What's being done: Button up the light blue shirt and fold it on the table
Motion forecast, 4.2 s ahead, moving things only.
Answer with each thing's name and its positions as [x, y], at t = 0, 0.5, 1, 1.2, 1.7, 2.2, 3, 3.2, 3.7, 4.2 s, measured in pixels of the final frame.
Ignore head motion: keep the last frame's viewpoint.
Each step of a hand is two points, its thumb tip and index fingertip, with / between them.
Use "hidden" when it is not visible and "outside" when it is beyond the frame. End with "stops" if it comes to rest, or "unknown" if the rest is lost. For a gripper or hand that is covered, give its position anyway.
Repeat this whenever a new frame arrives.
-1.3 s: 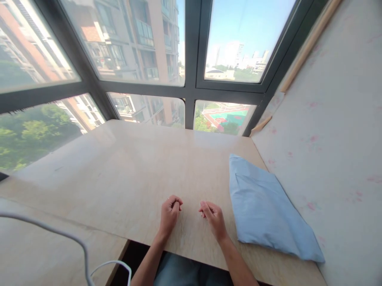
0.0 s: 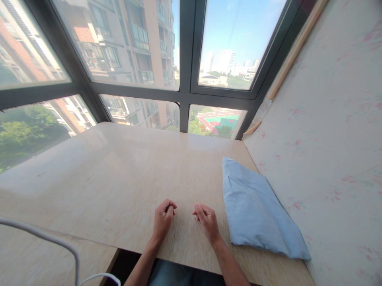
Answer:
right hand: [196, 204]/[193, 216] [196, 204]/[193, 216] [190, 207]/[191, 221] [188, 210]/[192, 224] [191, 210]/[194, 223] [191, 208]/[195, 223] [194, 208]/[191, 218] [194, 208]/[191, 218] [192, 227]/[187, 226] [265, 199]/[267, 196]

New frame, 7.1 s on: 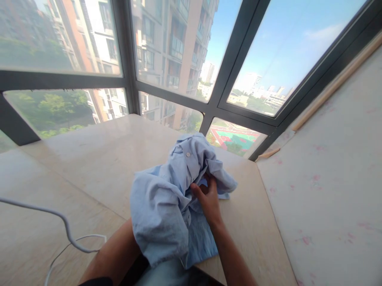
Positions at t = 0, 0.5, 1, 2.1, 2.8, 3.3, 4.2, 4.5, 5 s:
light blue shirt: [182, 191] [178, 203] [180, 209] [203, 190] [194, 190] [193, 192] [195, 191] [190, 193] [200, 202]
right hand: [193, 185]/[204, 170] [190, 189]/[193, 196] [207, 176]/[207, 184] [266, 171]/[271, 188] [193, 197]/[200, 187] [261, 192]/[256, 184] [193, 204]/[191, 199] [192, 200]/[190, 195] [217, 192]/[205, 187]

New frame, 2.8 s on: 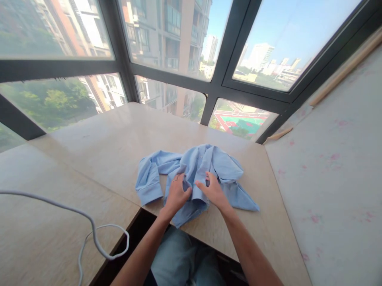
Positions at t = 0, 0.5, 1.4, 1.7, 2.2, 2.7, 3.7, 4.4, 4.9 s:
light blue shirt: [198, 175] [198, 177] [199, 175] [194, 177] [204, 186] [200, 181] [199, 180] [196, 180] [196, 180]
left hand: [190, 186]/[186, 174] [166, 177]/[169, 177] [182, 180]/[182, 183] [171, 166]/[171, 169] [206, 211]/[199, 185] [172, 180]/[173, 171] [184, 189]/[180, 196] [182, 191]/[185, 184] [194, 196]/[195, 198]
right hand: [197, 181]/[204, 172] [270, 174]/[265, 167] [198, 188]/[196, 184] [196, 184]/[194, 179] [221, 176]/[209, 171] [218, 179]/[213, 176] [193, 197]/[197, 190] [198, 194]/[194, 196] [199, 195]/[196, 194]

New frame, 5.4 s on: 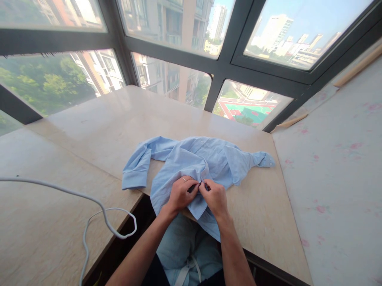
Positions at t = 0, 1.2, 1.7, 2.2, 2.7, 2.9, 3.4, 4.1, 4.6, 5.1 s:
left hand: [198, 184]/[200, 186] [192, 183]/[195, 185] [191, 181]/[195, 183] [196, 187]/[195, 186] [189, 185]/[193, 189] [188, 186]/[193, 191] [187, 187]/[190, 191] [175, 181]/[175, 188] [194, 182]/[193, 177] [196, 184]/[198, 181]
right hand: [203, 183]/[200, 188] [197, 183]/[194, 185] [199, 182]/[195, 181] [198, 184]/[195, 185] [197, 185]/[194, 185] [196, 184]/[194, 185] [195, 184]/[193, 186] [214, 186]/[215, 187] [205, 182]/[205, 182] [210, 186]/[205, 177]

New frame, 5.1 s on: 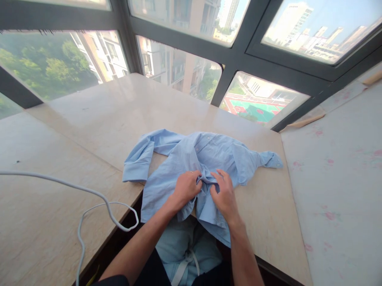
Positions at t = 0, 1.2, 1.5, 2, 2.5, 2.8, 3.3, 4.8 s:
left hand: [200, 181]/[202, 178] [200, 183]/[201, 181] [200, 183]/[202, 184] [200, 183]/[202, 185] [202, 183]/[200, 186] [203, 184]/[200, 188] [197, 177]/[195, 180] [201, 173]/[195, 179]
right hand: [214, 184]/[210, 174] [204, 181]/[202, 179] [204, 181]/[202, 176] [205, 180]/[204, 177] [204, 179]/[204, 176] [205, 180]/[203, 176] [214, 177]/[215, 174] [210, 181]/[204, 179]

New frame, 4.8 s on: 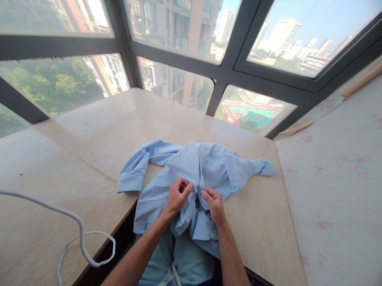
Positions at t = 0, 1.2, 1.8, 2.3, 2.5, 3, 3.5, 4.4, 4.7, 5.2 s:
left hand: [193, 184]/[188, 189] [195, 192]/[195, 181] [192, 188]/[196, 188] [192, 189]/[196, 188] [192, 189]/[195, 190] [193, 190]/[194, 186] [191, 188]/[194, 190] [181, 185]/[180, 194] [180, 187]/[179, 200] [204, 187]/[202, 180]
right hand: [201, 191]/[196, 189] [201, 196]/[196, 191] [197, 188]/[195, 184] [199, 187]/[197, 189] [198, 188]/[197, 192] [196, 188]/[194, 190] [195, 190]/[193, 192] [207, 190]/[205, 193] [207, 201]/[207, 205] [203, 208]/[206, 212]

